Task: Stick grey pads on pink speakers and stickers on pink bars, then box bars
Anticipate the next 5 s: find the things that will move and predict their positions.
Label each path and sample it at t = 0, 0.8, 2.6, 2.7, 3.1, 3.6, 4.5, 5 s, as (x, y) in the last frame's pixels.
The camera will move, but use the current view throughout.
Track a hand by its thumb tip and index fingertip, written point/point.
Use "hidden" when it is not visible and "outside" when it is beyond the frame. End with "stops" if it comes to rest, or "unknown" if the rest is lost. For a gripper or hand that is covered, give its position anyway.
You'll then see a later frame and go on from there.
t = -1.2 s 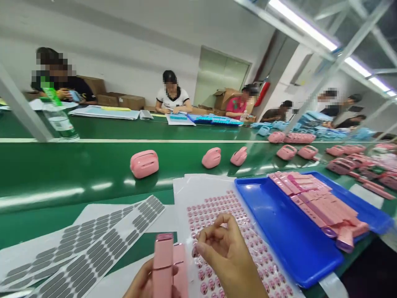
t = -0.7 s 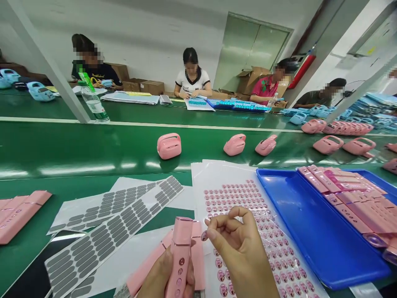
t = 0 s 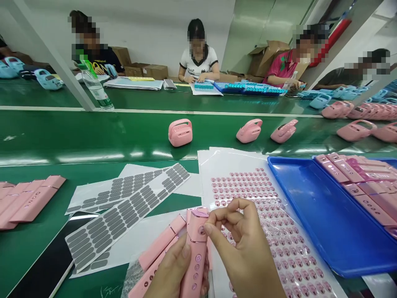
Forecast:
pink bar with buttons: (197, 255) (200, 258) (231, 232) stops
pink bar with buttons: (161, 243) (161, 243) hidden hidden (141, 246) (177, 255) (183, 256) (184, 256)
round pink sticker: (202, 230) (206, 232) (227, 211) stops
round pink sticker: hidden hidden hidden hidden (258, 166) (194, 227) stops
right hand: (211, 221)/(224, 213) (215, 226)/(221, 218) (251, 166)/(250, 163) (249, 166)/(249, 164) (255, 164)/(259, 156) (195, 218)/(202, 202) (200, 222)/(195, 210) (200, 221)/(202, 218)

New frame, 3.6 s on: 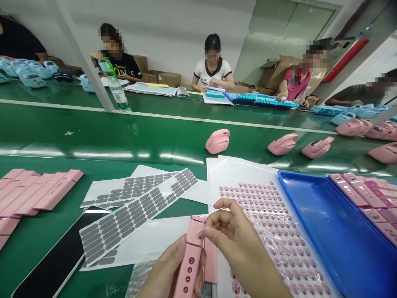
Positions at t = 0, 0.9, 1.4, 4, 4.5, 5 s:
pink bar with buttons: (190, 261) (194, 264) (195, 264) (253, 227) stops
pink bar with buttons: (161, 276) (161, 276) (161, 276) hidden (181, 257) (191, 264)
round pink sticker: (201, 235) (202, 238) (202, 237) (248, 212) stops
round pink sticker: hidden hidden hidden (268, 178) (202, 232) (199, 238)
right hand: (207, 225)/(214, 210) (210, 231)/(207, 217) (210, 230)/(213, 227) (266, 180)/(265, 182) (207, 225)/(206, 234) (202, 230)/(200, 243)

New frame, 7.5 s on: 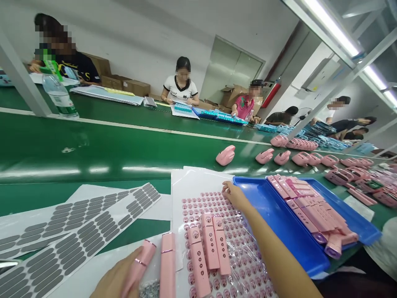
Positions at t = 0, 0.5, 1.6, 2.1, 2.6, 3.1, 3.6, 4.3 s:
pink bar with buttons: hidden hidden outside outside (234, 247) (231, 246) stops
pink bar with buttons: (167, 265) (167, 265) (167, 265) (168, 269) (168, 273) (154, 279) (136, 286) outside
round pink sticker: hidden (218, 195) (150, 270) (157, 267) hidden hidden hidden hidden
round pink sticker: hidden hidden hidden hidden hidden hidden (202, 194) (154, 264)
right hand: (220, 189)/(219, 186) (216, 193)/(224, 190) (159, 260)/(171, 239) (160, 260)/(163, 237) (228, 221)/(226, 216) (201, 192)/(201, 184) (200, 187)/(203, 183) (162, 252)/(165, 233)

